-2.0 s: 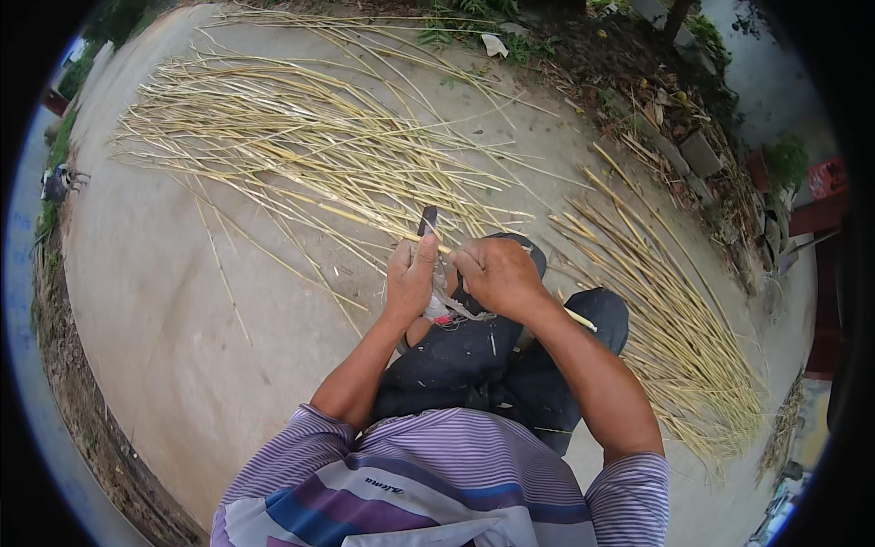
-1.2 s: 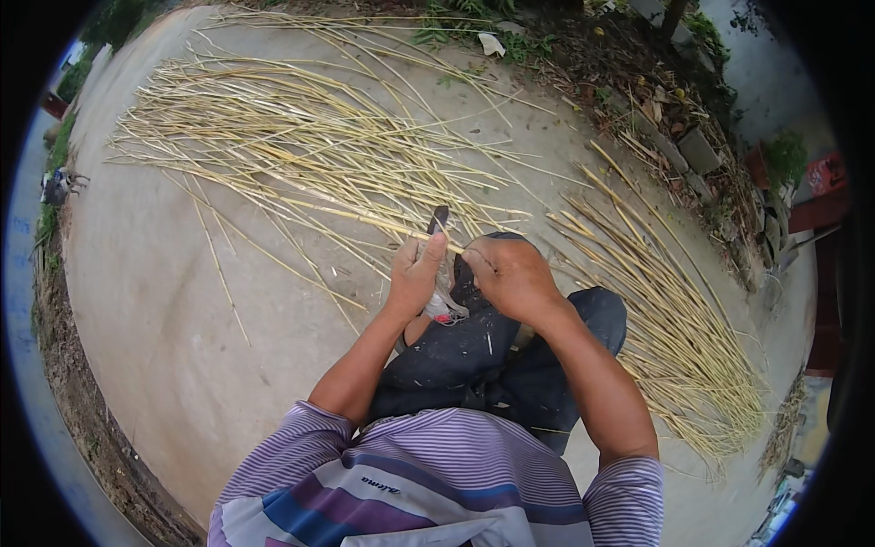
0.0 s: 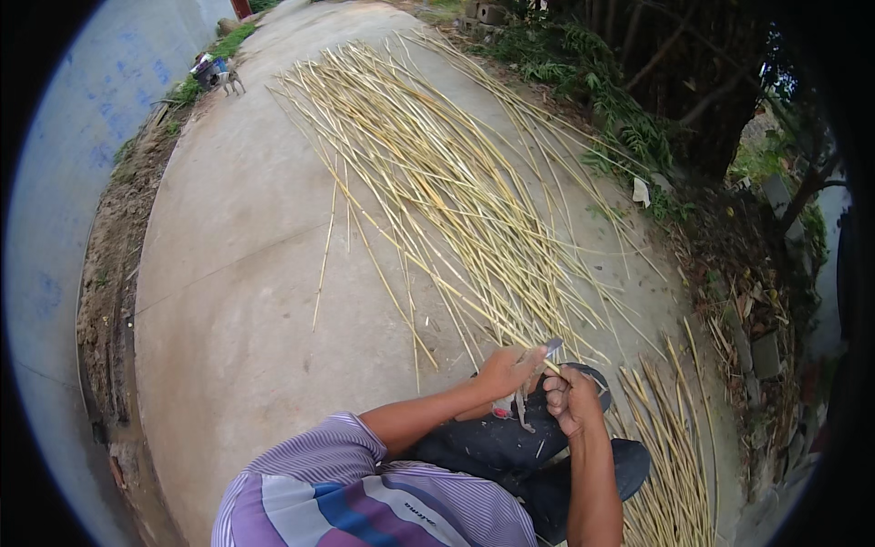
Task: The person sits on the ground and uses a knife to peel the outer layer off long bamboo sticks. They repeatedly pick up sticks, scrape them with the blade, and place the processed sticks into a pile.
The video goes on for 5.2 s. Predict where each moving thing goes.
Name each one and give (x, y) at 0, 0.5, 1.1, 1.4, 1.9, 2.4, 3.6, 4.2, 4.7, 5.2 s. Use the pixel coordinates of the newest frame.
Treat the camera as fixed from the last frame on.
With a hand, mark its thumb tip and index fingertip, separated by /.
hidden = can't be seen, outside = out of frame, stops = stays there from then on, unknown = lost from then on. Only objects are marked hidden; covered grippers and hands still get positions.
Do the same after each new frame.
knife with cloth-wrapped handle: (544, 350) (498, 336) (565, 306) (529, 308) hidden hidden hidden hidden hidden hidden
thin yellow bamboo stick: (458, 297) (468, 265) hidden hidden hidden hidden hidden hidden hidden hidden
long thick bamboo stick: hidden hidden hidden hidden hidden hidden hidden (656, 507) (644, 518) (682, 524)
left hand: (544, 351)/(526, 369) (498, 326)/(499, 349) (563, 305)/(553, 288) (529, 321)/(518, 306) (399, 363)/(394, 361) (389, 370)/(381, 364) (420, 375)/(409, 365) (434, 374)/(421, 362) (441, 375)/(426, 361) (442, 374)/(429, 359)
right hand: (562, 368)/(549, 373) (523, 368)/(512, 375) (679, 463)/(688, 443) outside (666, 450)/(671, 446) (639, 477)/(647, 478) (623, 471)/(633, 469) (624, 464)/(624, 463) (608, 473)/(609, 472) (655, 481)/(664, 475)

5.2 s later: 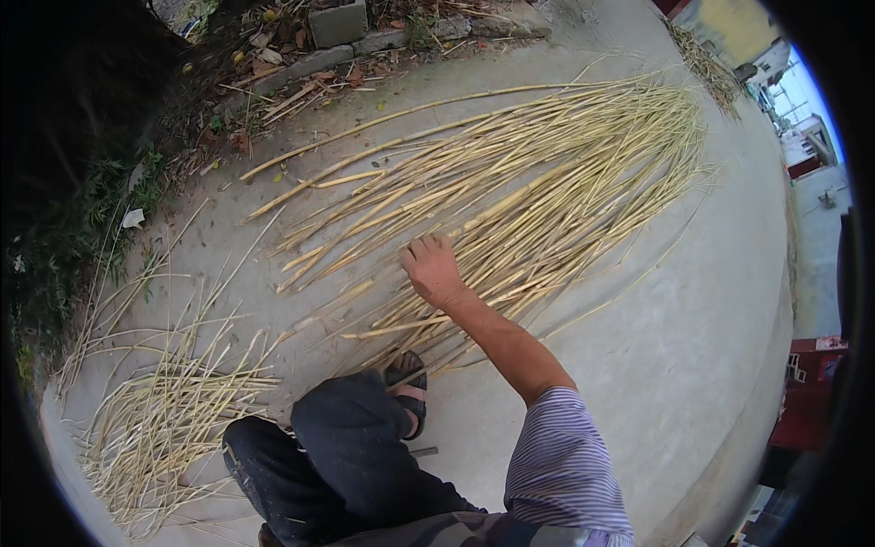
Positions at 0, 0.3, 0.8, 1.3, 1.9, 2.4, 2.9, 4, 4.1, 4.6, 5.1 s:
knife with cloth-wrapped handle: hidden hidden (225, 498) (141, 533) outside outside outside outside outside outside outside
long thick bamboo stick: (513, 202) (525, 234) (571, 324) outside outside outside outside hidden hidden outside hidden
left hand: (290, 514)/(284, 512) (287, 524)/(278, 511) (233, 503)/(224, 498) outside/(157, 530) outside outside outside unknown
right hand: (415, 268)/(407, 255) (401, 311)/(382, 296) (291, 440)/(270, 440) (233, 520)/(199, 514) outside outside outside outside outside outside outside

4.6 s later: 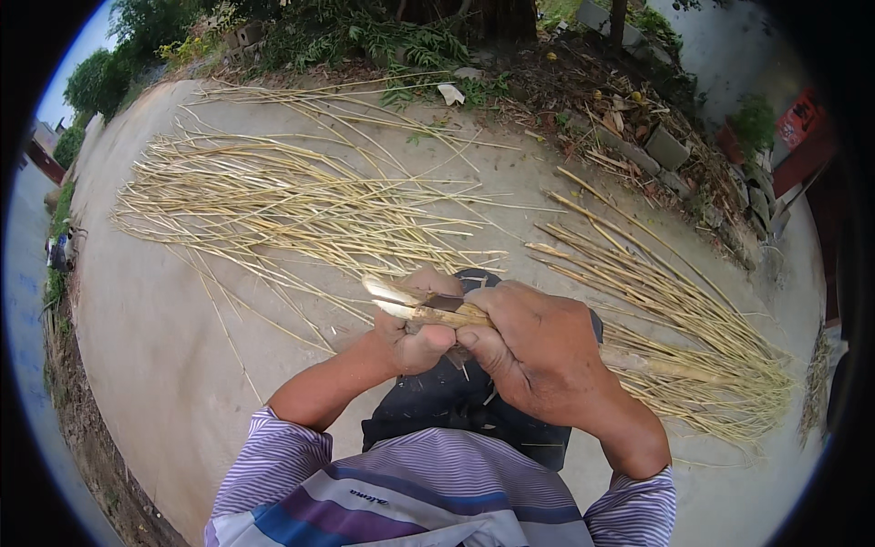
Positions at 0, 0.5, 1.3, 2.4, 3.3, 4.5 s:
knife with cloth-wrapped handle: (440, 305) (435, 260) (377, 254) (490, 329) (482, 350) (468, 326)
long thick bamboo stick: (629, 358) (668, 341) (668, 357) (652, 373) (632, 385) (563, 358)
left hand: (451, 348)/(446, 302) (451, 318)/(445, 272) (403, 311)/(417, 273) (481, 374)/(471, 318) (512, 395)/(494, 341) (489, 366)/(476, 316)
right hand: (466, 341)/(486, 312) (515, 325)/(540, 310) (531, 332)/(552, 313) (529, 367)/(552, 343) (560, 394)/(586, 388) (541, 368)/(571, 358)

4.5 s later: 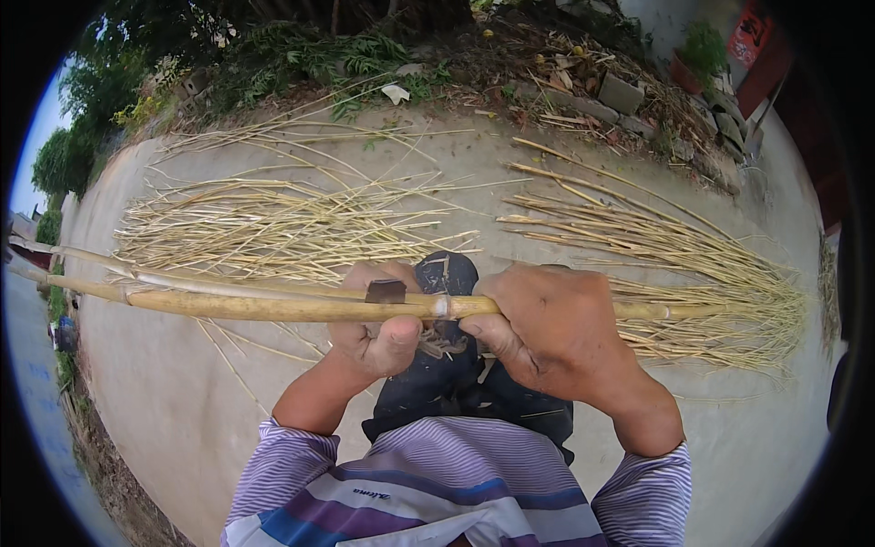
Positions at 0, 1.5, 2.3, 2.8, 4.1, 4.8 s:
knife with cloth-wrapped handle: (386, 294) (424, 304) (332, 287) (344, 298) (270, 308) (314, 309)
long thick bamboo stick: (492, 308) (469, 317) (425, 301) (386, 308) (296, 316) (290, 324)
left hand: (404, 325)/(400, 285) (404, 338)/(406, 296) (377, 331)/(373, 293) (324, 334)/(345, 288) (259, 343)/(303, 307) (309, 331)/(344, 310)
right hand: (471, 322)/(506, 307) (492, 338)/(512, 312) (483, 319)/(498, 301) (470, 327)/(482, 304) (404, 328)/(420, 306) (353, 324)/(380, 315)

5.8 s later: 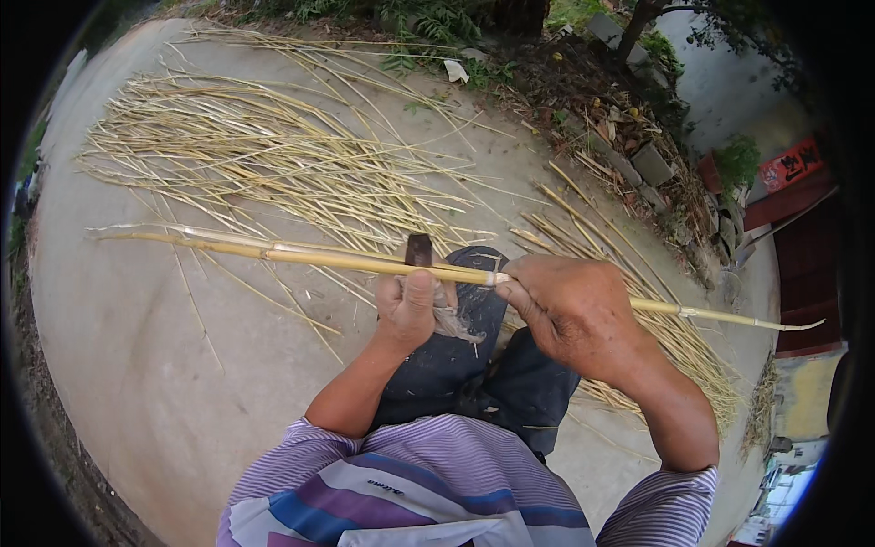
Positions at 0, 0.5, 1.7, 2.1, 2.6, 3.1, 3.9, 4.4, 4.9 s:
knife with cloth-wrapped handle: (418, 256) (448, 258) (399, 264) (410, 273) (376, 256) (376, 257) (394, 264) (417, 270) (417, 275)
long thick bamboo stick: (376, 264) (381, 259) (352, 266) (344, 270) (337, 259) stops
left hand: (401, 267)/(438, 279) (443, 268)/(449, 277) (401, 275)/(419, 303) (418, 288)/(434, 298) (378, 267)/(397, 291) (387, 272)/(403, 300) (390, 272)/(406, 296) (418, 277)/(432, 300) (421, 285)/(438, 311)
right hand: (511, 294)/(535, 293) (507, 290)/(519, 289) (477, 300)/(484, 306) (463, 306)/(463, 313) (472, 297)/(478, 301) (478, 305)/(486, 308) (474, 303)/(479, 305) (465, 298)/(469, 303) (449, 312)/(462, 309)

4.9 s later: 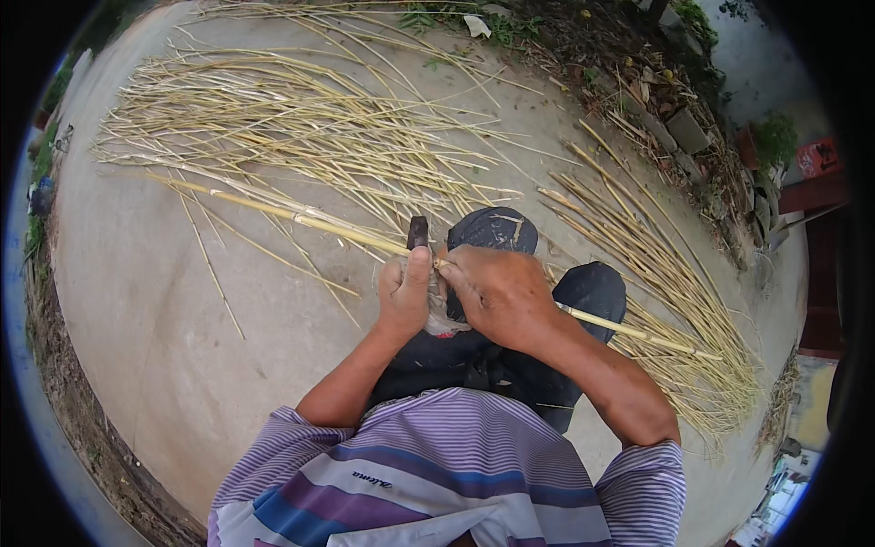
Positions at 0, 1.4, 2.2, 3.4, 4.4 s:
knife with cloth-wrapped handle: (418, 238) (433, 230) (408, 209) (392, 289) (433, 184)
long thick bamboo stick: (321, 222) (313, 213) (297, 194) (268, 250) (319, 115)
left hand: (421, 250)/(443, 278) (436, 243)/(444, 260) (416, 222)/(426, 248) (421, 305)/(429, 311) (424, 190)/(427, 206)
right hand: (450, 281)/(466, 278) (470, 258)/(481, 267) (498, 259)/(507, 268) (451, 305)/(445, 333) (453, 231)/(450, 244)

